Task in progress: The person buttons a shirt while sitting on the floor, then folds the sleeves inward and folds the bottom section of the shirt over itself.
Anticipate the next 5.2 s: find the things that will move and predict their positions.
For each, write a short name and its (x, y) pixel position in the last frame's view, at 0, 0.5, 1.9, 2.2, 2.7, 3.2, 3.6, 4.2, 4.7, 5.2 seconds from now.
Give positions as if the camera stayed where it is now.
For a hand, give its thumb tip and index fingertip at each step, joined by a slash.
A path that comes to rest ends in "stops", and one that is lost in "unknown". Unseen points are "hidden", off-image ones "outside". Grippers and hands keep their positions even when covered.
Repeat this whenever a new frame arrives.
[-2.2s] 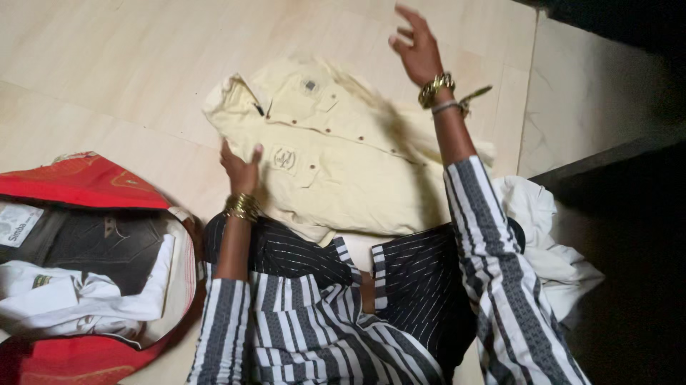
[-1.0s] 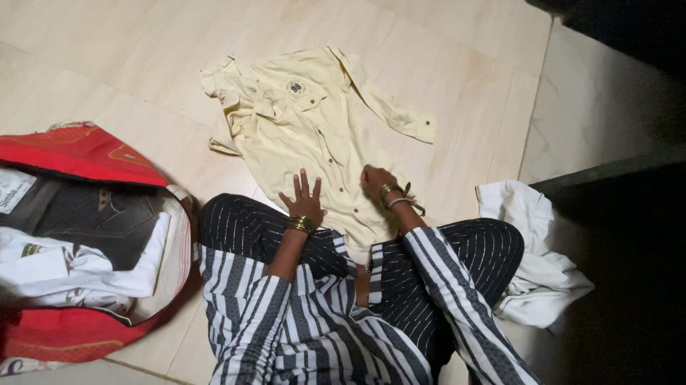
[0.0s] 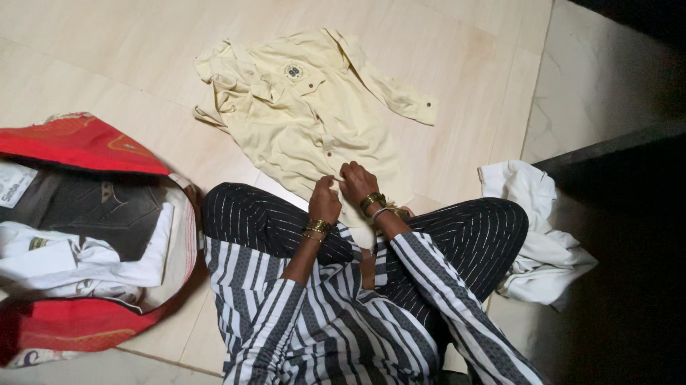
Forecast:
pale yellow button-up shirt: (314, 128) (314, 130) (315, 132) (318, 134) (321, 137) (322, 138) (318, 138) (317, 140) (316, 147) (317, 149)
left hand: (333, 191)/(333, 178) (345, 186)/(336, 185) (350, 205)/(343, 207) (345, 183)/(337, 179) (343, 188)/(339, 185) (342, 190)/(339, 189) (347, 189)/(340, 187) (345, 195)/(338, 195) (338, 183)/(330, 182) (336, 187)/(332, 190)
right hand: (340, 181)/(343, 174) (350, 182)/(346, 184) (346, 181)/(348, 180) (346, 185)/(346, 187) (350, 187)/(346, 186) (346, 187)/(346, 188) (349, 183)/(347, 184) (343, 178)/(343, 172) (339, 184)/(340, 181) (341, 182)/(341, 184)

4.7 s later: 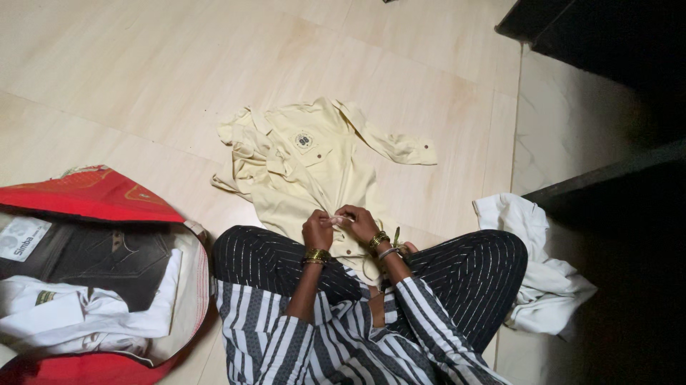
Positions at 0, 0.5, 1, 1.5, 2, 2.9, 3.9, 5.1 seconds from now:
pale yellow button-up shirt: (313, 184) (314, 186) (312, 188) (315, 190) (320, 194) stops
left hand: (335, 217)/(328, 217) (333, 221)/(329, 224) (335, 220)/(335, 220) (341, 221)/(341, 221) (338, 240)/(333, 238) (332, 219)/(331, 219) (334, 219)/(335, 216) (339, 209)/(327, 198)
right hand: (336, 219)/(337, 216) (337, 217)/(338, 218) (342, 217)/(339, 216) (339, 223)/(334, 225) (378, 192)/(378, 191) (339, 217)/(336, 213) (344, 216)/(342, 217) (338, 206)/(334, 199)

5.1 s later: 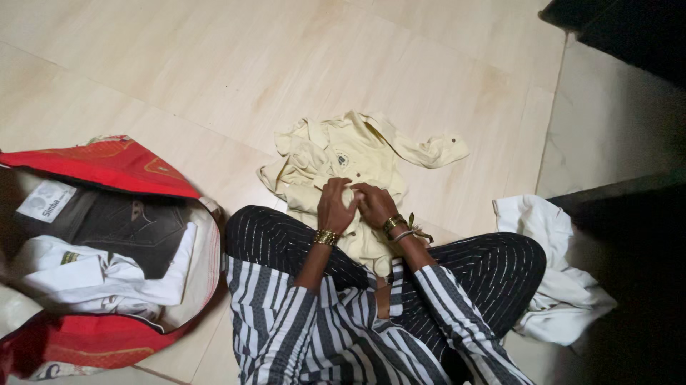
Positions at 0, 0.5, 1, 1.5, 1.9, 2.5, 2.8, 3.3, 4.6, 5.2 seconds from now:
pale yellow button-up shirt: (345, 180) (343, 184) (342, 190) (350, 189) (349, 188) (348, 185) (350, 182) (353, 186) (358, 198) (355, 202)
left hand: (358, 199)/(348, 187) (344, 204)/(338, 203) (345, 211)/(338, 207) (353, 215)/(351, 211) (354, 211)/(349, 211) (357, 225)/(352, 219) (354, 203)/(345, 196) (348, 204)/(346, 200) (345, 201)/(342, 198) (336, 210)/(344, 197)
right hand: (358, 196)/(354, 188) (353, 198)/(355, 196) (346, 207)/(345, 203) (358, 209)/(357, 208) (364, 206)/(360, 207) (350, 198)/(350, 195) (353, 198)/(353, 196) (356, 201)/(352, 199) (384, 179)/(384, 182) (363, 191)/(369, 193)

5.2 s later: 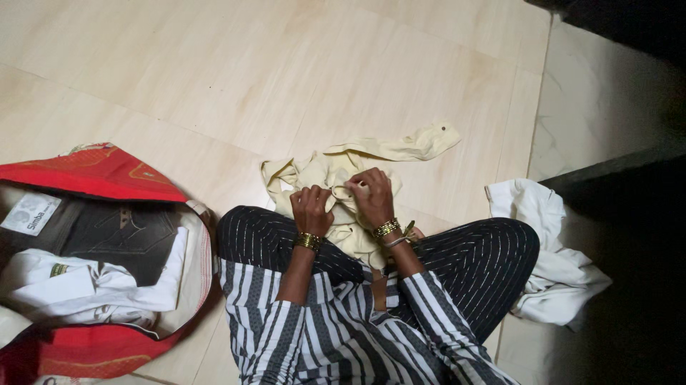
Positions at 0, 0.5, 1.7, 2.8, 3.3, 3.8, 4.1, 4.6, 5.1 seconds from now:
left hand: (322, 206)/(329, 192) (331, 210)/(335, 202) (336, 209)/(334, 201) (333, 215)/(336, 209) stops
right hand: (348, 185)/(353, 186) (344, 200)/(346, 199) (340, 198)/(340, 198) (345, 212)/(344, 208) (342, 208)/(341, 207) stops

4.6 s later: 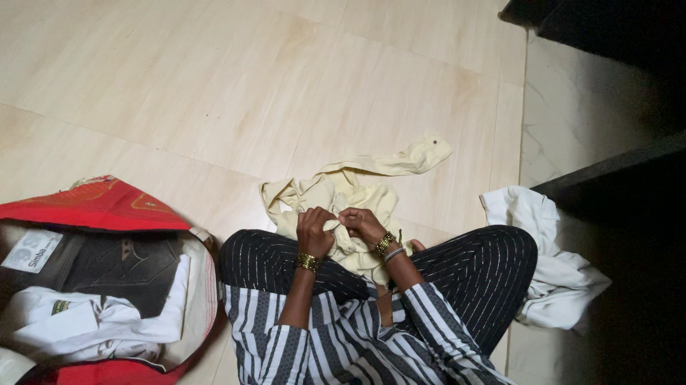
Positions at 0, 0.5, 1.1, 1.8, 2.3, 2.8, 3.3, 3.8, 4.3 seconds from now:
pale yellow button-up shirt: (337, 209) (336, 208) (337, 206) (337, 205) (342, 211) (343, 211) (352, 208) (328, 148) (327, 161)
left hand: (326, 225)/(332, 219) (327, 229)/(337, 220) (329, 225)/(337, 219) (326, 225)/(336, 216) (323, 228)/(332, 217) (330, 213)/(326, 210) (306, 192)/(304, 192) (298, 100)/(281, 68) (356, 247)/(343, 205)
right hand: (340, 218)/(338, 219) (342, 218)/(338, 220) (342, 218)/(339, 220) (343, 214)/(335, 213) (360, 199)/(354, 200) (358, 199)/(349, 199) (392, 168)/(390, 162) (386, 89)/(395, 66) (377, 208)/(388, 191)

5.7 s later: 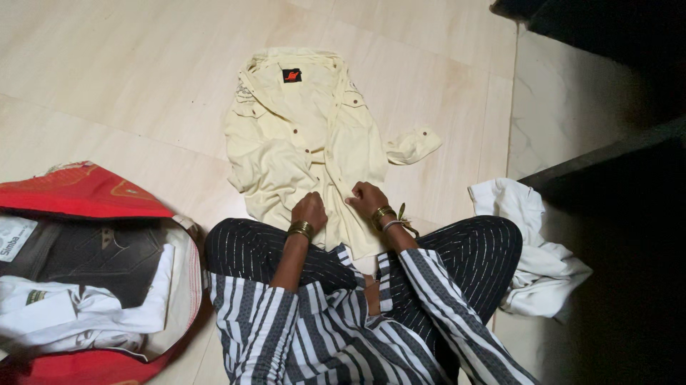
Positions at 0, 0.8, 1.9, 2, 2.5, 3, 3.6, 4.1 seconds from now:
right hand: (346, 201)/(357, 197) (343, 202)/(342, 193) (380, 191)/(385, 190) (362, 194)/(367, 193) (328, 214)/(334, 212) (331, 211)/(331, 213) (330, 215)/(332, 213) (335, 213)/(332, 213)

